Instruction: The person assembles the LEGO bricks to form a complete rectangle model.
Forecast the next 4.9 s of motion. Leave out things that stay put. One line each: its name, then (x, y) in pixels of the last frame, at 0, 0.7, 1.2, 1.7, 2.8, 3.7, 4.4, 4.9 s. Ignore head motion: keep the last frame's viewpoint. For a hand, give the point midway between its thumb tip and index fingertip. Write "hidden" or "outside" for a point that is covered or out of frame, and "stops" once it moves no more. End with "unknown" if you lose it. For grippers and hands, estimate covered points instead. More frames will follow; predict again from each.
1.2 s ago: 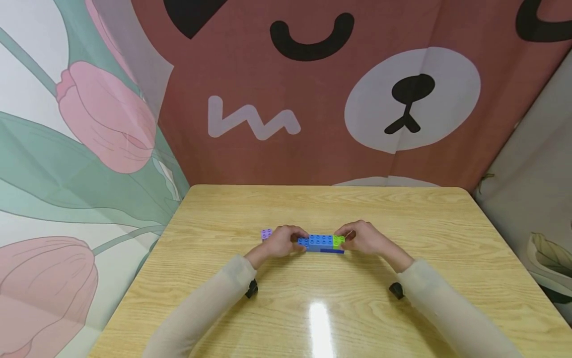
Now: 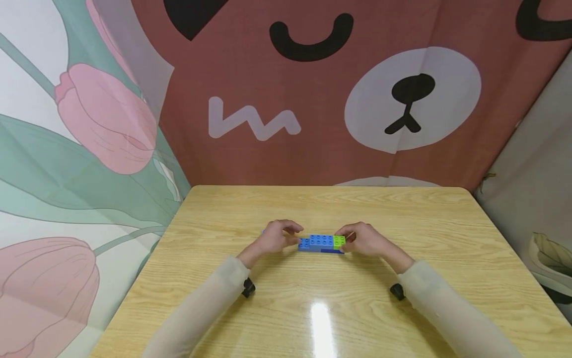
small purple LEGO brick: (268, 236) (268, 236) (268, 236) (268, 236) (269, 233) (281, 231) (296, 234) (302, 238)
left hand: (303, 236) (287, 225) (274, 225) (271, 229) (273, 233) (284, 231) (301, 235) (307, 239)

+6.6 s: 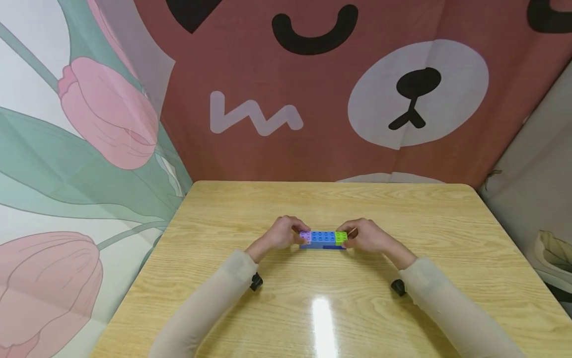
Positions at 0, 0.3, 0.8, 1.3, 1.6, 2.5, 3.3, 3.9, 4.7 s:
small purple LEGO brick: (306, 237) (305, 238) (305, 237) (305, 237) (305, 236) (306, 234) (306, 230) (306, 227) (307, 224)
left hand: (311, 238) (311, 239) (311, 239) (311, 239) (311, 238) (309, 234) (307, 232) stops
right hand: (341, 239) (341, 239) (341, 239) (342, 239) (341, 240) (344, 236) (345, 232) stops

